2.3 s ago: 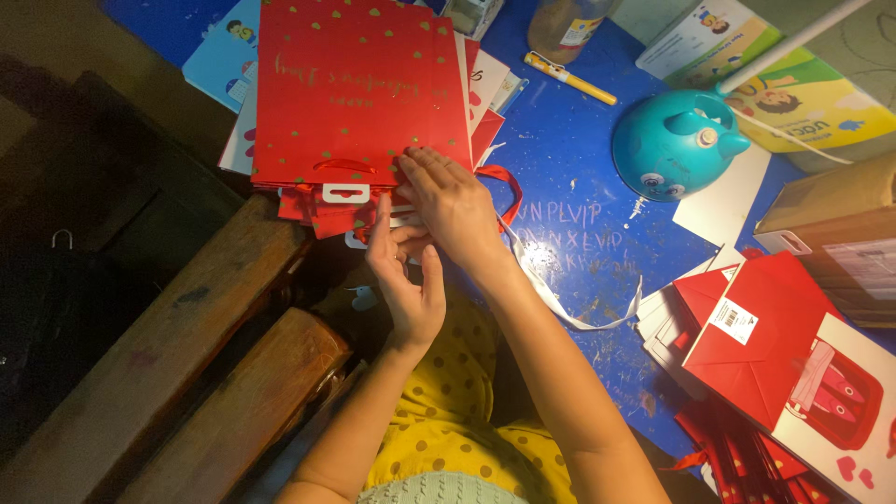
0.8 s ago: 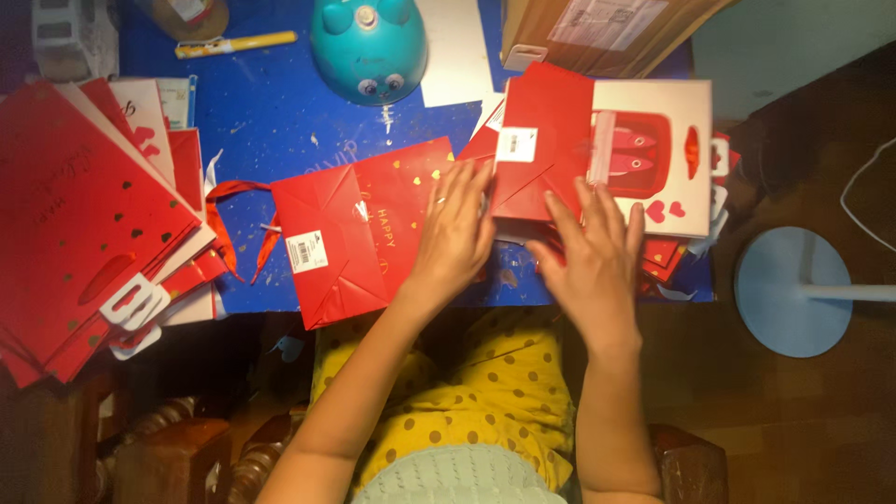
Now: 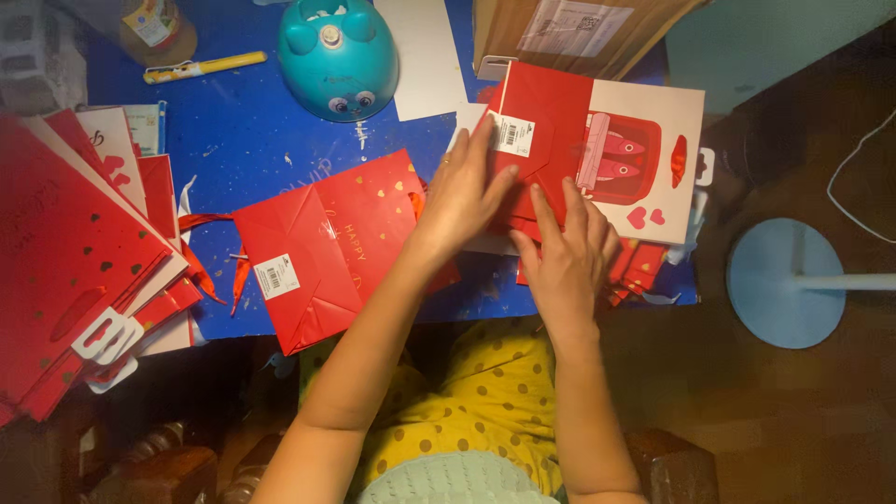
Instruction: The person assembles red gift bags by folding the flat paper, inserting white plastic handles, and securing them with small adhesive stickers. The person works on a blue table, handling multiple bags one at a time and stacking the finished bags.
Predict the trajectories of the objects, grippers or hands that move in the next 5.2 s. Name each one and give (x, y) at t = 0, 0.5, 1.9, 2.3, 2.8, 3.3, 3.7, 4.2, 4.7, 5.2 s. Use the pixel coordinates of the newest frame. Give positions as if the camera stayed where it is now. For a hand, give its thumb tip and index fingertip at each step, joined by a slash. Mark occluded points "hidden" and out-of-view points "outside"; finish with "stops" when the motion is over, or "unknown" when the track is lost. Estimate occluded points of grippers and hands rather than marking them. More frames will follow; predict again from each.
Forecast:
red gift bag with gold hearts: (340, 249) (340, 249) (354, 227) (352, 227) (347, 227) (348, 226) (349, 222) (348, 230) (333, 242) (322, 254)
left hand: (513, 171)/(483, 115) (385, 205)/(389, 182) (323, 168)/(320, 156) (324, 171)/(322, 156) (315, 219)/(322, 197) (351, 263)/(347, 233) (392, 260)/(364, 218) (413, 292)/(405, 260) (421, 307)/(397, 256) (393, 282)/(396, 274)
right hand: (515, 236)/(538, 187) (473, 226)/(470, 200) (353, 206)/(359, 206) (372, 197)/(366, 201) (384, 217)/(369, 225) (382, 226)/(369, 222) (398, 218)/(374, 178) (438, 222)/(428, 184) (430, 262)/(425, 230) (431, 255)/(444, 211)

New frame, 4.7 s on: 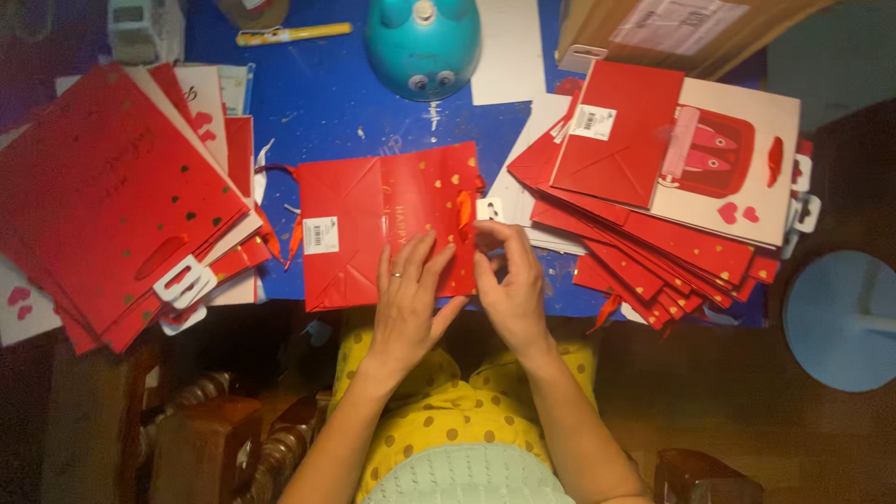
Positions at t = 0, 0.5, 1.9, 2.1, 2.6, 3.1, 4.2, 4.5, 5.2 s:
red gift bag with gold hearts: (391, 225) (377, 235) (673, 157) (680, 147) (684, 140) stops
red gift bag with gold hearts: (115, 196) (115, 196) (115, 196) (115, 196) (115, 196) (115, 196) (238, 59) (419, 155) (422, 222)
left hand: (462, 300)/(446, 247) (440, 273)/(446, 265) (627, 276)/(658, 188) (617, 276)/(641, 209) (467, 228)/(465, 192) (350, 232)/(300, 210) (341, 242)/(295, 228) (384, 245)/(367, 225) (521, 330)/(539, 317)
right hand: (478, 256)/(478, 224) (481, 249)/(497, 207) (714, 222)/(769, 195) (738, 232)/(775, 208) (471, 198)/(463, 181) (316, 198)/(300, 180) (392, 116)/(383, 113) (533, 188)/(509, 185) (591, 373)/(575, 379)

